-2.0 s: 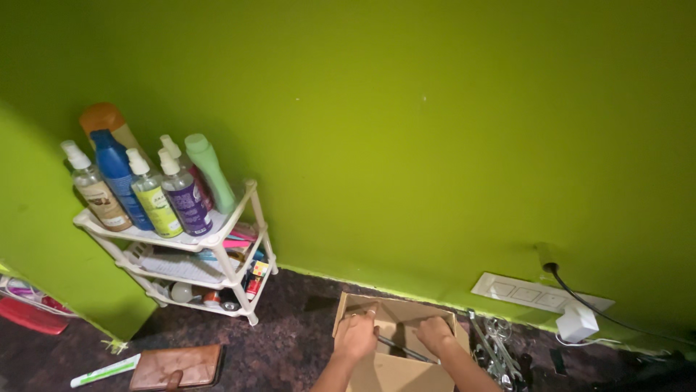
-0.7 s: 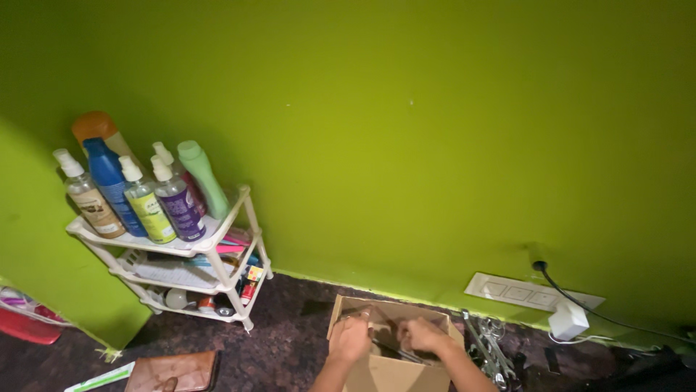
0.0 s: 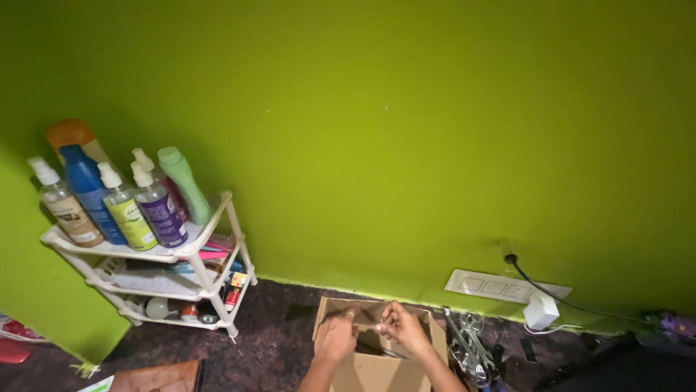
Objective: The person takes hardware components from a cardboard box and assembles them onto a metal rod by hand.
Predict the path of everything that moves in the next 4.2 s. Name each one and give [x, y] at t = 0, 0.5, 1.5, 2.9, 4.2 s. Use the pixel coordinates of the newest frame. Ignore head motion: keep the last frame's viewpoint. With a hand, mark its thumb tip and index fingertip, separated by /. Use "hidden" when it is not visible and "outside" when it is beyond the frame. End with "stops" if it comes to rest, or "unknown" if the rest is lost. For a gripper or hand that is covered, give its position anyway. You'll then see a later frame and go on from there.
left hand: [354, 327]/[355, 309] [360, 327]/[366, 318] [361, 335]/[365, 328] [361, 328]/[358, 321] [363, 339]/[362, 330]
right hand: [378, 325]/[386, 317] [378, 323]/[378, 318] [372, 333]/[376, 326] [372, 332]/[370, 324] [380, 327]/[382, 319]

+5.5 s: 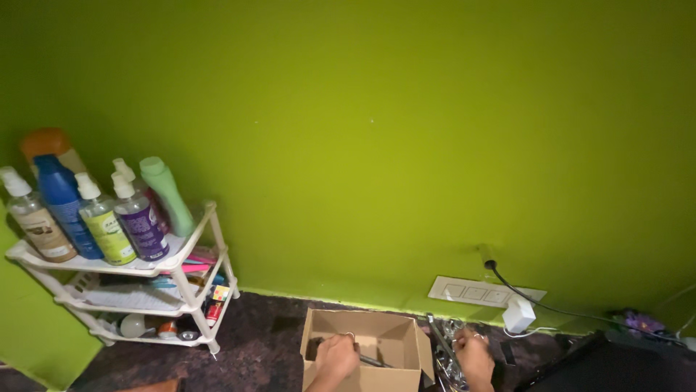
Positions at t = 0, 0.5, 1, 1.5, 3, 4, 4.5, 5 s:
small shiny metal fitting: hidden hidden hidden hidden [379, 336] [458, 339] hidden hidden
right hand: [454, 340]/[455, 336] [446, 336]/[449, 329] [388, 355]/[391, 343] [390, 365]/[390, 358] [379, 339]/[375, 330] [453, 339]/[456, 328] [378, 353]/[381, 336] [382, 366]/[383, 351]

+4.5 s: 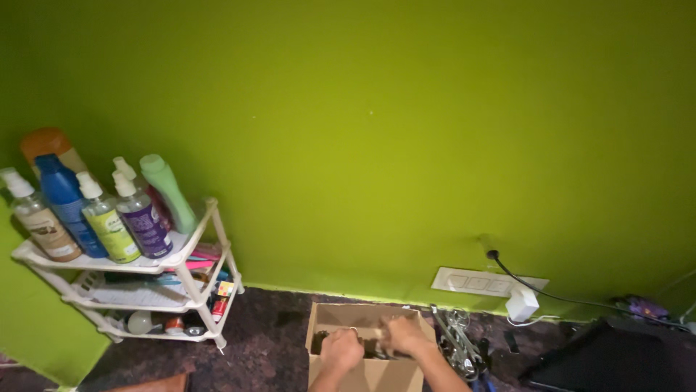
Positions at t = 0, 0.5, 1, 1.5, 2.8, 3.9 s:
left hand: [358, 340]/[355, 341] [360, 337]/[354, 340] [359, 338]/[354, 341] [359, 341]/[353, 342] [359, 339]/[355, 341] [364, 337]/[363, 325]
right hand: [382, 344]/[385, 326] [387, 356]/[387, 342] [387, 360]/[387, 348] [384, 355]/[383, 351] [386, 353]/[387, 348] [368, 329]/[370, 340]

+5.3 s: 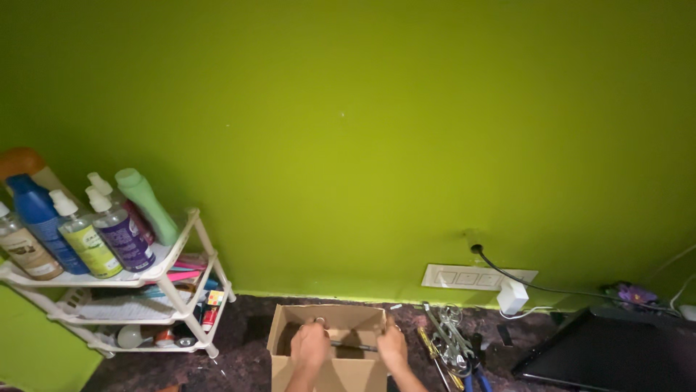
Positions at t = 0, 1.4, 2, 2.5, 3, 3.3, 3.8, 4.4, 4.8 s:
small silvery-white sleeve: [396, 307] [404, 299] [378, 301] [361, 316] [356, 318] [355, 321] stops
left hand: [321, 334]/[324, 329] [331, 329]/[340, 324] [340, 319]/[344, 314] [345, 320]/[348, 315] [345, 322]/[348, 317] stops
right hand: [376, 323]/[384, 318] [410, 306]/[402, 298] [380, 303]/[382, 296] [364, 319]/[364, 313] [364, 320]/[361, 314] [362, 323]/[359, 316] [362, 324]/[361, 323] stops

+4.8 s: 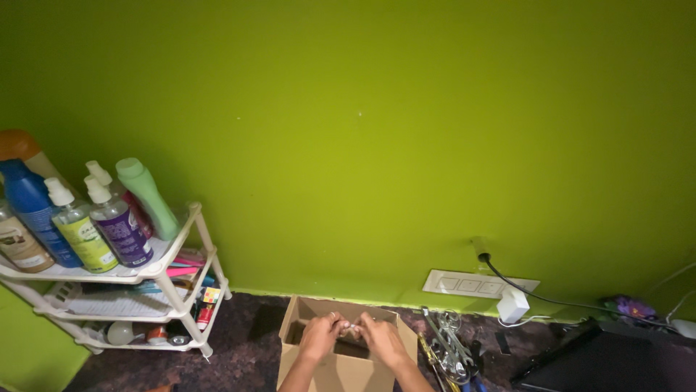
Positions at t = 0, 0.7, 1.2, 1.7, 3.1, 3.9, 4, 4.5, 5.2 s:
small silvery-white sleeve: [351, 327] [367, 313] [420, 314] hidden hidden hidden hidden hidden hidden
left hand: [343, 322]/[344, 323] [337, 322]/[333, 299] [338, 325]/[334, 297] [336, 328]/[333, 299] [334, 321]/[332, 307] [322, 326]/[322, 331] stops
right hand: [359, 327]/[360, 325] [369, 315]/[372, 309] [419, 316]/[421, 302] [446, 342]/[447, 336] [365, 326]/[363, 321] [362, 359]/[361, 350] [361, 361]/[356, 358] [354, 361]/[347, 354] [371, 340]/[369, 336]

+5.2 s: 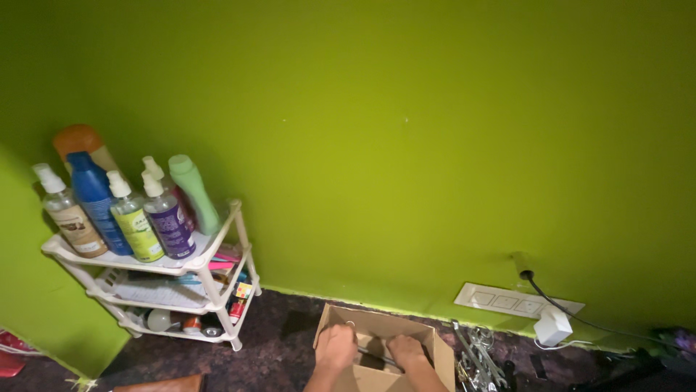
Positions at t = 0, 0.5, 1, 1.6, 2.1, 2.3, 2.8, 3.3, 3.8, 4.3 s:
long metal rod: [371, 354] [375, 350] [399, 346] [415, 354] [423, 376] [428, 377] [442, 371] [456, 366] [469, 366] [480, 362]
left hand: [350, 339]/[349, 338] [349, 337]/[349, 337] [357, 322]/[352, 308] [387, 305]/[387, 289] [423, 318]/[415, 304] [428, 320]/[425, 307] [431, 344]/[435, 338] [423, 352]/[425, 366] [430, 366]/[428, 360] [430, 356]/[432, 338]
right hand: [398, 353]/[395, 349] [380, 355]/[381, 350] [422, 353]/[423, 361] [424, 362]/[415, 381] [410, 377]/[411, 371] [414, 377]/[410, 371] [433, 370]/[429, 346] [463, 351]/[453, 341] [475, 343]/[460, 337] [494, 343]/[481, 331]

